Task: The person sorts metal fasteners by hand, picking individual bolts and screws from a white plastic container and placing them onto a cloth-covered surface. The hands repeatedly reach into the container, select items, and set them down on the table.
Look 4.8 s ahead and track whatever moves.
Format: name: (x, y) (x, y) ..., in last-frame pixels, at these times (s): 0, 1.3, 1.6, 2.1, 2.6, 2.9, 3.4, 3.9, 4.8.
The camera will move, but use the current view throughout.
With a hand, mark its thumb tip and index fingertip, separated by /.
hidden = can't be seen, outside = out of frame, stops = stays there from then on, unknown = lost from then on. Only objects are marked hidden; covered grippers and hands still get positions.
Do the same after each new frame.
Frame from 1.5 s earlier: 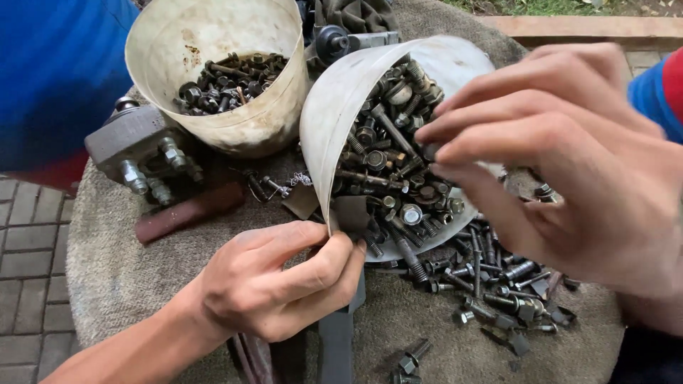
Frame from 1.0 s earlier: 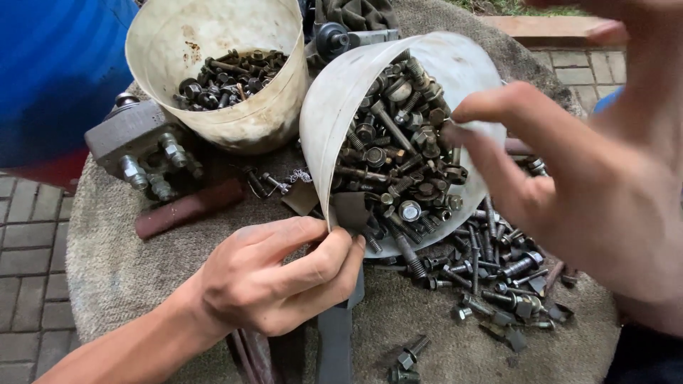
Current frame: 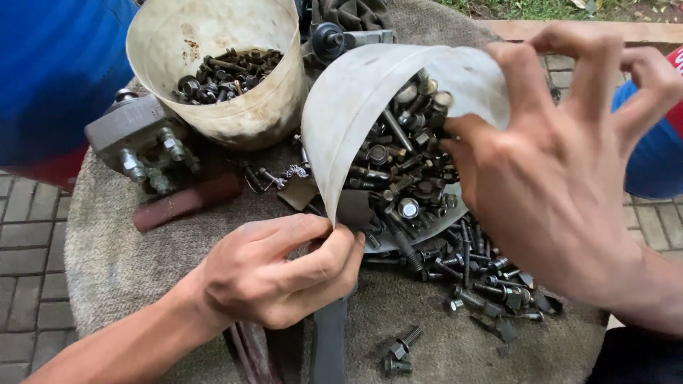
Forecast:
short bolt with wide flange: hidden hidden (424, 137) (440, 155) hidden hidden hidden hidden hidden
left hand: (355, 246)/(351, 250) (348, 236)/(347, 243) (349, 236)/(349, 243) (348, 237)/(347, 244) (352, 237)/(349, 244) (355, 239)/(349, 246) (349, 233)/(346, 240) (349, 233)/(346, 243) (355, 239)/(354, 246)
right hand: (442, 123)/(493, 94) (425, 129)/(440, 119) (425, 127)/(439, 116) (452, 136)/(444, 136) (452, 141)/(450, 118) (457, 164)/(458, 131) (456, 185)/(450, 147) (439, 128)/(432, 117) (449, 157)/(483, 129)

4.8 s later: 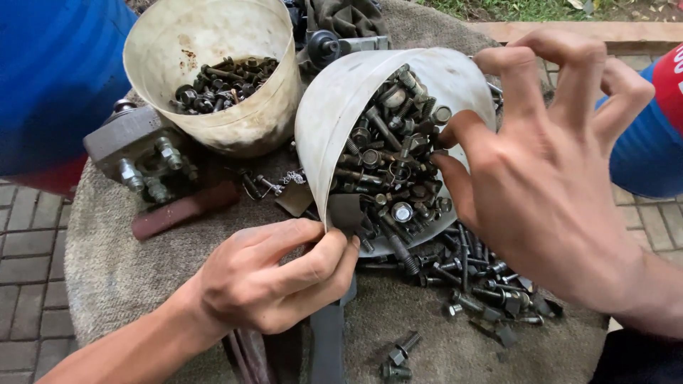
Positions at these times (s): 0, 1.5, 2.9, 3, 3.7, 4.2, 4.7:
white pliable plastic container of bolts: (394, 149) (389, 146) (387, 144) (386, 144) (387, 144) (383, 132) (382, 137)
dark threaded bolt: hidden hidden (480, 145) (442, 137) hidden hidden hidden
dark gray sandpaper scrap: (345, 210) (345, 210) (345, 210) (345, 210) (341, 199) (383, 226) (383, 226)
left hand: (348, 245)/(348, 251) (346, 246)/(344, 250) (343, 240)/(344, 247) (343, 242)/(343, 246) (341, 248)/(344, 250) (338, 231)/(346, 235) (336, 246)/(339, 248)
right hand: (442, 161)/(474, 133) (431, 185)/(432, 154) (478, 96)/(475, 140) (460, 113)/(473, 102) (373, 251)/(379, 166) (417, 137)/(410, 136) (381, 227)/(356, 195)

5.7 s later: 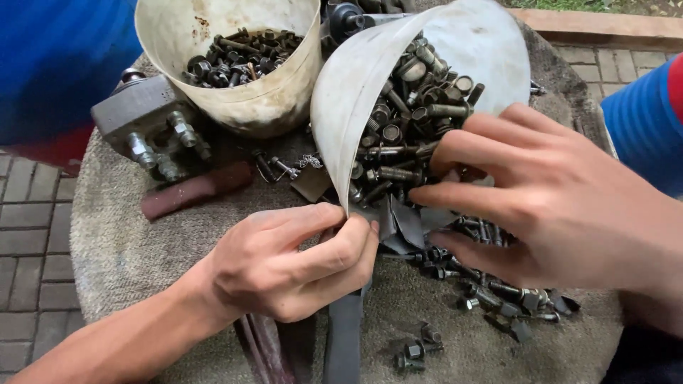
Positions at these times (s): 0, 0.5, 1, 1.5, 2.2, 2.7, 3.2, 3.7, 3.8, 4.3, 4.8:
long dark bolt: hidden hidden (443, 146) (443, 146) (443, 146) (443, 146) (442, 155) (442, 155) (442, 155) (457, 144) (467, 97)
right hand: (431, 242)/(418, 197) (433, 233)/(432, 209) (464, 255)/(457, 203) (501, 199)/(466, 164) (491, 201)/(456, 174) (470, 207)/(478, 153) (455, 243)/(486, 183) (463, 159)/(494, 139) (438, 216)/(459, 136) (496, 102)/(474, 123) (457, 200)/(475, 174)

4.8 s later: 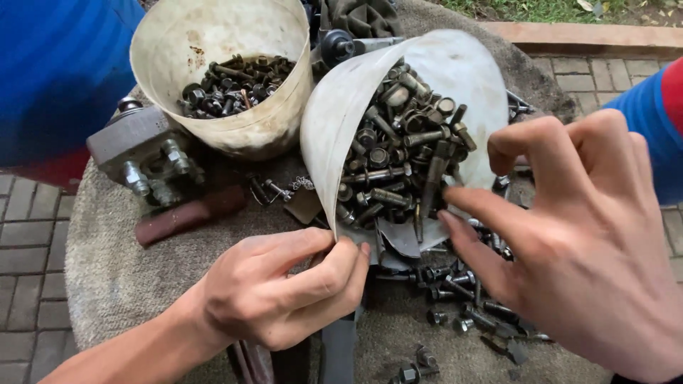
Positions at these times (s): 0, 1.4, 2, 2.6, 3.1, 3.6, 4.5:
dark gray sandpaper scrap: (400, 238) (400, 238) (431, 198) (472, 144) (473, 105) (466, 95) (466, 95)
right hand: (446, 222)/(462, 197) (445, 191)/(460, 122) (447, 156)/(471, 175) (402, 234)/(378, 220) (443, 174)/(421, 176) (423, 143)/(416, 150) (379, 211)/(412, 184)

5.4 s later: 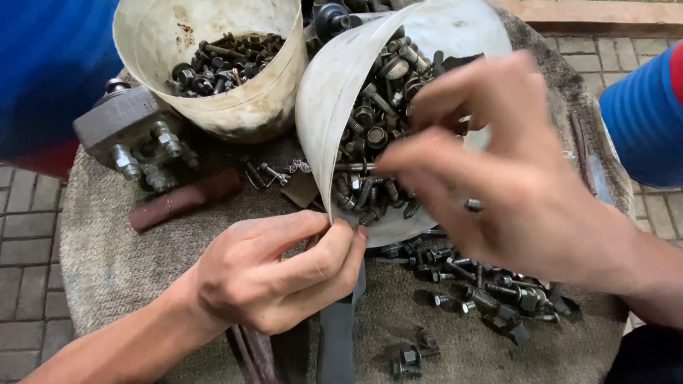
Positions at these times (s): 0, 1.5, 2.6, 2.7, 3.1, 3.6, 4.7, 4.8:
small dark hex bolt: hidden hidden (393, 230) (403, 226) (403, 210) (406, 201) hidden hidden
left hand: (353, 243)/(355, 241) (355, 256)/(354, 247) (354, 251)/(357, 240) (355, 247)/(354, 241) (353, 248)/(352, 240) (352, 250)/(351, 245) (350, 237)/(331, 251) (346, 242)/(335, 251)
right hand: (396, 170)/(391, 165) (386, 264)/(412, 204) (384, 263)/(416, 236) (394, 265)/(426, 230) (404, 247)/(387, 197) (421, 201)/(395, 173) (377, 243)/(385, 204) (379, 271)/(333, 187)

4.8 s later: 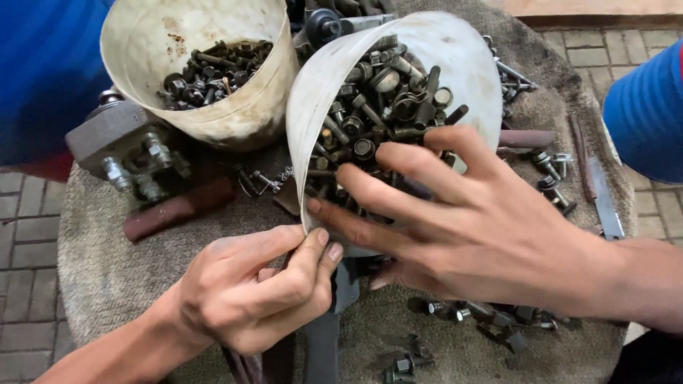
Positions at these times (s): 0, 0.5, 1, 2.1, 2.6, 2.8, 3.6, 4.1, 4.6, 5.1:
left hand: (333, 254)/(322, 263) (327, 249)/(316, 260) (333, 256)/(312, 271) (341, 256)/(322, 273) (341, 260)/(319, 275) (341, 259)/(316, 279) (342, 257)/(317, 278) (348, 260)/(323, 281) stops
right hand: (370, 280)/(319, 200) (359, 249)/(386, 197) (342, 287)/(349, 210) (377, 229)/(386, 227) (358, 243)/(344, 213) (372, 216)/(393, 211) (400, 197)/(387, 175) (412, 190)/(360, 191) (391, 165)/(365, 179) (402, 186)/(374, 181)

